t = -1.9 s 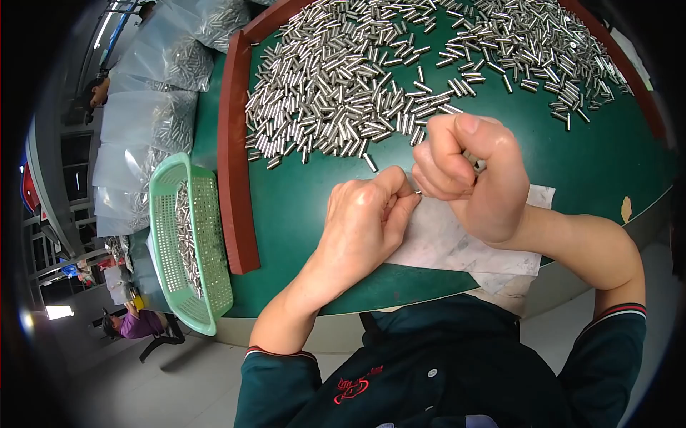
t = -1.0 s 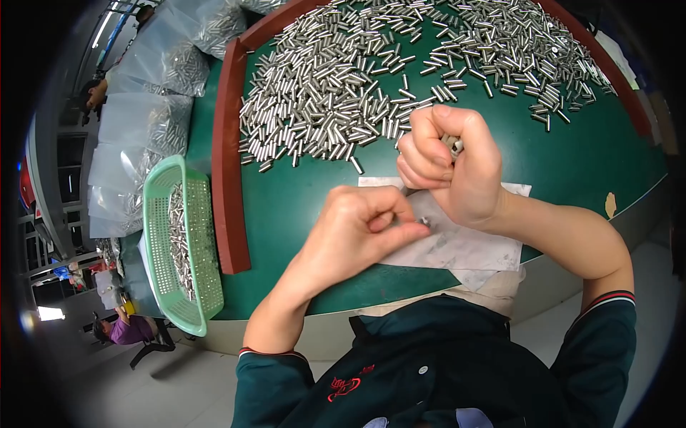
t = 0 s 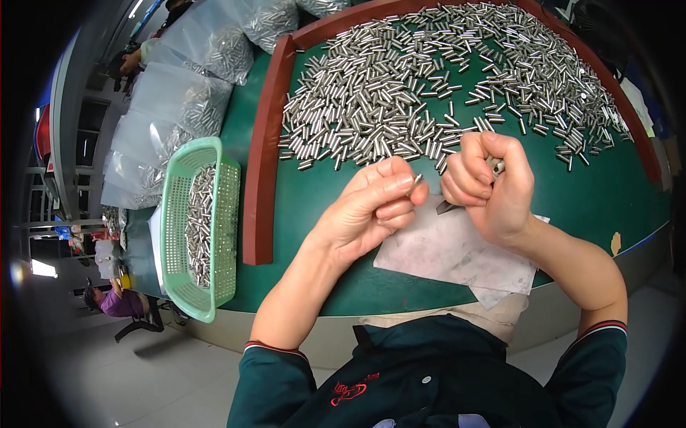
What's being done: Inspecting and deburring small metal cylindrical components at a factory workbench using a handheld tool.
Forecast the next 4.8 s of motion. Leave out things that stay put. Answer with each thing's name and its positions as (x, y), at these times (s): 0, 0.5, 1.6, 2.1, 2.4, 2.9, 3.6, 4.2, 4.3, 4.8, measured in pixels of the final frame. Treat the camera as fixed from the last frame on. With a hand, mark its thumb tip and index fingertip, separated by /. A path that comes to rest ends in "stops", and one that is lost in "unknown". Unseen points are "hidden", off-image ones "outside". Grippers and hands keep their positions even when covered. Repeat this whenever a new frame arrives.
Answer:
handful of small metal cylinders: (416, 181) (398, 180) (402, 199) (423, 184) hidden hidden hidden hidden hidden hidden
left hand: (400, 168)/(404, 178) (393, 175)/(390, 172) (420, 202)/(417, 202) (415, 178)/(428, 182) (277, 163)/(299, 176) (181, 198)/(168, 189) (386, 165)/(372, 164) (384, 167)/(377, 167) (381, 169)/(375, 168) (369, 174)/(372, 172)

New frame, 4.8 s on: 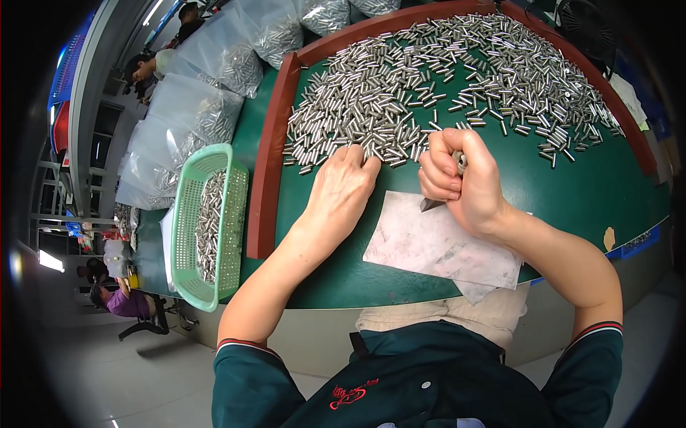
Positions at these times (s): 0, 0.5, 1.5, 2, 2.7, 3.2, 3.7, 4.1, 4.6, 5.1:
deburring blade with wrapped handle: (445, 182) (444, 180) (442, 177) hidden hidden (475, 169) (444, 187) (443, 199) (439, 204) (443, 208)
handful of small metal cylinders: hidden (397, 175) (386, 177) (385, 182) (371, 178) hidden hidden hidden hidden hidden
small metal cylinder: hidden hidden hidden hidden hidden (390, 164) (393, 179) (394, 185) stops
left hand: (359, 179)/(361, 177) (393, 179)/(392, 172) (373, 170)/(392, 176) (373, 171)/(399, 179) (381, 173)/(379, 167) (383, 166)/(386, 171) (384, 178)/(383, 192) (392, 188)/(382, 201) (390, 178)/(394, 188) (392, 180)/(397, 189)

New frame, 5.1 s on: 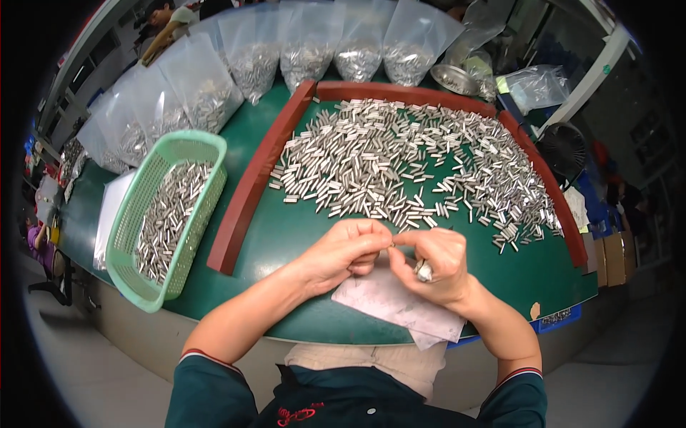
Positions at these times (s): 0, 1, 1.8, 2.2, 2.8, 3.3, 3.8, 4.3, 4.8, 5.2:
deburring blade with wrapped handle: (424, 270) (430, 266) (428, 263) (427, 264) (428, 263) (428, 264) (414, 269) (411, 263) (410, 262) (443, 249)
small metal cylinder: (391, 243) (395, 242) (394, 245) (394, 246) (392, 244) (392, 244) (378, 254) (390, 241) (404, 229) (415, 217)
left hand: (386, 237)/(386, 245) (384, 233)/(386, 241) (383, 243)/(384, 250) (379, 243)/(378, 247) (376, 238)/(378, 241) (376, 241)/(376, 244) (370, 212)/(370, 215) (448, 74)/(439, 72) (445, 68)/(441, 66) (425, 114)/(426, 128)
right hand: (394, 250)/(398, 244) (400, 249)/(404, 244) (398, 249)/(403, 244) (398, 250)/(403, 245) (398, 250)/(404, 245) (399, 251)/(404, 246) (388, 260)/(392, 257) (377, 278)/(387, 272) (378, 276)/(386, 273) (418, 227)/(424, 226)

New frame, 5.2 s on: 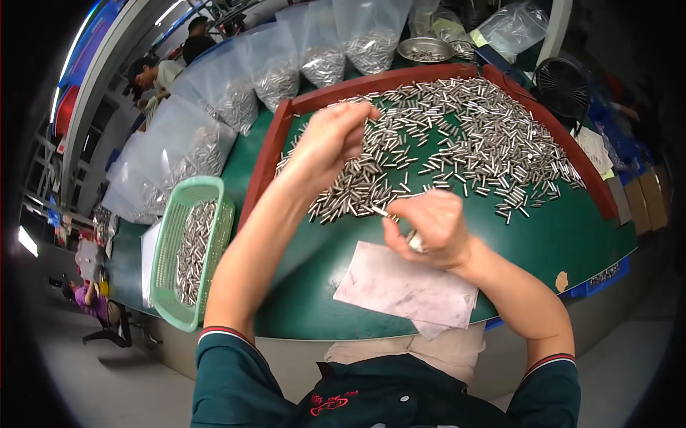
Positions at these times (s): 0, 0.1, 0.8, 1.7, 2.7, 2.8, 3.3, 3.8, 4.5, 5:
deburring blade with wrapped handle: (419, 238) (420, 236) (410, 248) (441, 232) (424, 228) (424, 229) (418, 234) stops
handful of small metal cylinders: hidden hidden (372, 220) (373, 222) (380, 229) (380, 229) (383, 230) (356, 245) (346, 239) (347, 243)
left hand: (367, 107)/(376, 118) (352, 147)/(364, 158) (359, 218)/(375, 217) (368, 224)/(374, 223) (374, 230)/(387, 230) (375, 229)/(388, 229) (381, 236)/(384, 232) (383, 240)/(386, 233) (368, 229)/(371, 222) (375, 232)/(372, 222)
right hand: (389, 220)/(392, 219) (390, 215)/(391, 212) (382, 228)/(381, 227) (406, 225)/(421, 232) (429, 226)/(441, 240) (424, 227)/(440, 239) (428, 235)/(443, 243) (382, 232)/(398, 235) (385, 228)/(377, 222) (389, 225)/(385, 219)

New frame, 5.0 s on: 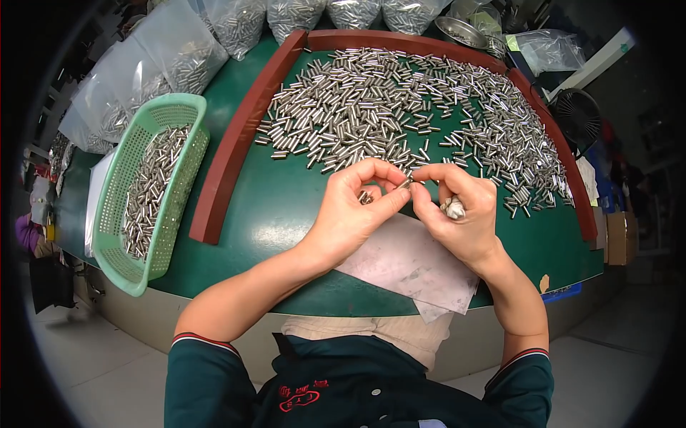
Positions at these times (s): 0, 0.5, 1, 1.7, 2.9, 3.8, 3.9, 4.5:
left hand: (404, 193)/(401, 181) (401, 199)/(399, 189) (400, 204)/(403, 192) (399, 192)/(404, 181) (399, 185)/(402, 176) (400, 187)/(401, 179) (394, 181)/(400, 177) (385, 177)/(397, 183)
right hand: (421, 189)/(420, 181) (415, 192)/(418, 187) (418, 192)/(426, 194) (422, 188)/(427, 186) stops

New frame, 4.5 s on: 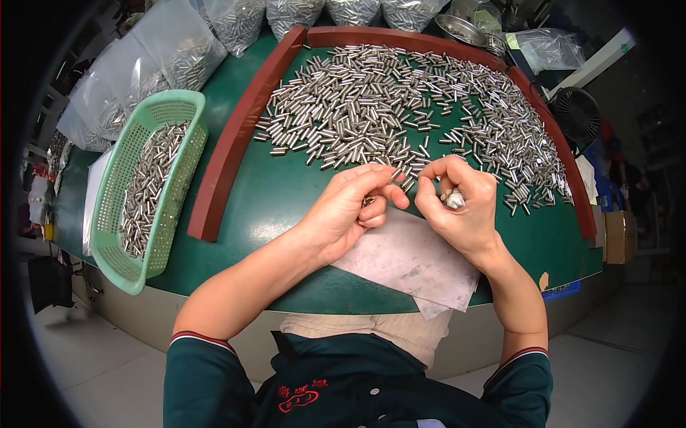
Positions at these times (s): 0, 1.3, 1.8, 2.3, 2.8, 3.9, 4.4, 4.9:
deburring blade with wrapped handle: hidden hidden hidden (526, 55) (517, 189) (503, 180) (455, 210) (453, 207)
handful of small metal cylinders: (369, 201) (391, 189) (389, 194) (370, 202) (376, 206) (389, 219) stops
left hand: (385, 171)/(397, 178) (386, 186)/(400, 192) (381, 187)/(398, 192) (382, 171)/(403, 183) (384, 171)/(410, 181) (389, 225)/(387, 214) (386, 224)/(379, 218) (382, 224)/(374, 218)

